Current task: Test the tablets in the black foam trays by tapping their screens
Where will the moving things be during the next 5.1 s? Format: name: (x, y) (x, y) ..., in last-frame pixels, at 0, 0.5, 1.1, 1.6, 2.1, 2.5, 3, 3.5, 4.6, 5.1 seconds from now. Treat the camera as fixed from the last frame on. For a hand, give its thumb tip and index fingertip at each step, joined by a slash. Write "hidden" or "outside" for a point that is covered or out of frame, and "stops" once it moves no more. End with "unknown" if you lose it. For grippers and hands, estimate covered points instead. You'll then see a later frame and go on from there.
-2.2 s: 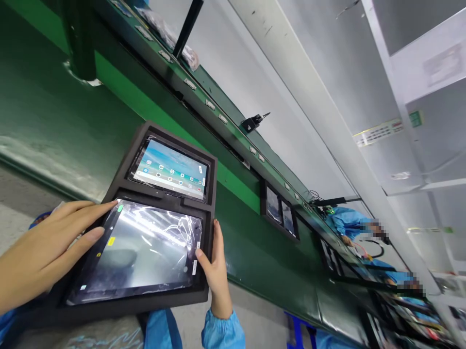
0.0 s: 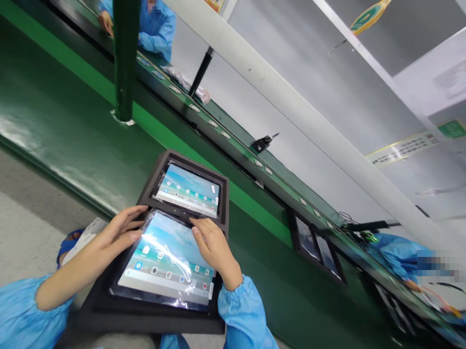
left hand: (140, 225)/(144, 208) (141, 262)/(157, 219) (129, 247)/(145, 223) (166, 194)/(167, 200) (200, 180)/(207, 176) (182, 193)/(190, 190) (171, 173)/(173, 161) (134, 232)/(147, 210) (129, 267)/(155, 244) (114, 247)/(130, 215)
right hand: (194, 229)/(187, 220) (196, 217)/(186, 220) (158, 289)/(150, 266) (204, 256)/(198, 239) (191, 278)/(182, 263) (212, 257)/(207, 242) (233, 257)/(238, 243) (212, 273)/(234, 247) (211, 276)/(232, 249) (206, 279)/(229, 248)

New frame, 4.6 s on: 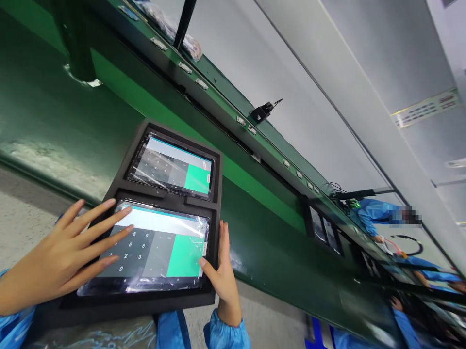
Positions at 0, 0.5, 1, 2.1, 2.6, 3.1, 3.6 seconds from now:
left hand: (107, 255)/(133, 231) (81, 238)/(93, 202) (121, 202)/(134, 180) (150, 155)/(157, 147) (154, 159)/(156, 157) (151, 157)/(153, 141) (154, 160)/(161, 150)
right hand: (203, 254)/(225, 226) (198, 256)/(223, 225) (223, 217)/(233, 201) (207, 183)/(227, 165) (211, 180)/(226, 165) (207, 183)/(227, 165) (216, 185)/(219, 175)

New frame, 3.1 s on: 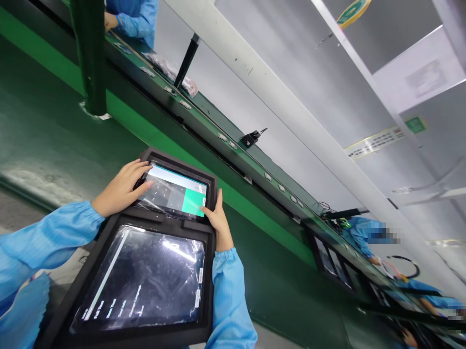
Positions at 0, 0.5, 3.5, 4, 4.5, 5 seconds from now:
black foam tray with two tablets: (160, 223) (161, 224) (302, 241) (293, 231) (284, 222) (284, 222)
black foam tray with two tablets: hidden hidden hidden (153, 194) (170, 218) (170, 227)
left hand: (152, 183)/(153, 168) (154, 185)/(160, 176) unknown
right hand: (201, 205)/(219, 188) (209, 209)/(212, 198) (281, 249)/(280, 247) unknown

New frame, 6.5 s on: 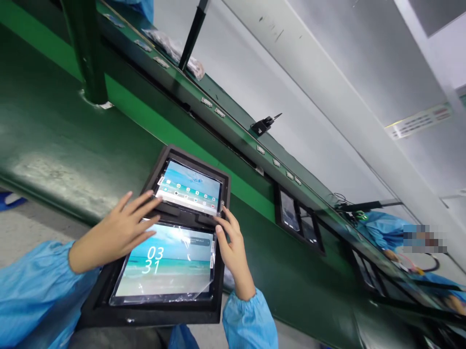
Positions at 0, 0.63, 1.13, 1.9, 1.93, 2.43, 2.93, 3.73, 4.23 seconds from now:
black foam tray with two tablets: (177, 221) (179, 223) (179, 219) (179, 219) (179, 219) (179, 219) (179, 219) (180, 219) (209, 233)
left hand: (151, 236)/(161, 225) (118, 274)/(121, 237) (132, 301)/(137, 294) (131, 258)/(147, 234) (126, 261)/(141, 234) (124, 260)/(141, 241) (156, 264)/(162, 263) (156, 186)/(155, 174) (191, 205)/(186, 184)
right hand: (215, 226)/(210, 217) (166, 205)/(160, 199) (210, 182)/(208, 180) (221, 200)/(215, 193) (221, 201)/(215, 194) (208, 194)/(202, 187) (220, 206)/(214, 199) (221, 200)/(233, 189) (239, 201)/(242, 193)

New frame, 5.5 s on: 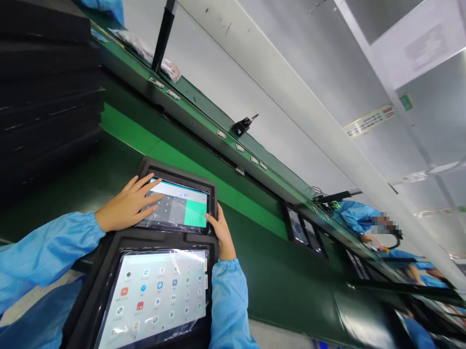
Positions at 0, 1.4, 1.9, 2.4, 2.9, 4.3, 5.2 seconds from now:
left hand: (157, 206)/(164, 198) (94, 319)/(115, 273) (99, 313)/(127, 286) (80, 274)/(96, 244) (146, 230)/(154, 215) (103, 304)/(128, 282) (80, 309)/(107, 261)
right hand: (206, 214)/(214, 200) (202, 288)/(213, 257) (178, 306)/(167, 287) (222, 301)/(211, 274) (154, 325)/(163, 286) (195, 294)/(212, 265) (190, 293)/(213, 264)

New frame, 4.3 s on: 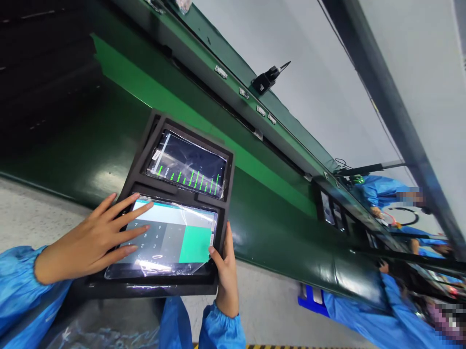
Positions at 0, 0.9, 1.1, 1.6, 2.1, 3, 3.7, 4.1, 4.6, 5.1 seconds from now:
black foam tray with two tablets: (178, 199) (177, 197) (178, 196) (176, 194) (178, 195) (267, 247) (284, 200) (291, 177) stops
left hand: (133, 243)/(153, 228) (113, 243)/(130, 207) (117, 239)/(131, 205) (121, 242)/(142, 231) (108, 234)/(123, 211) (154, 185)/(164, 172) (174, 133)/(172, 134) (174, 127)/(174, 129) stops
right hand: (213, 244)/(228, 223) (208, 243)/(229, 222) (217, 242)/(233, 226) (220, 242)/(226, 231) (218, 240)/(220, 230) (282, 291)/(271, 283) unknown

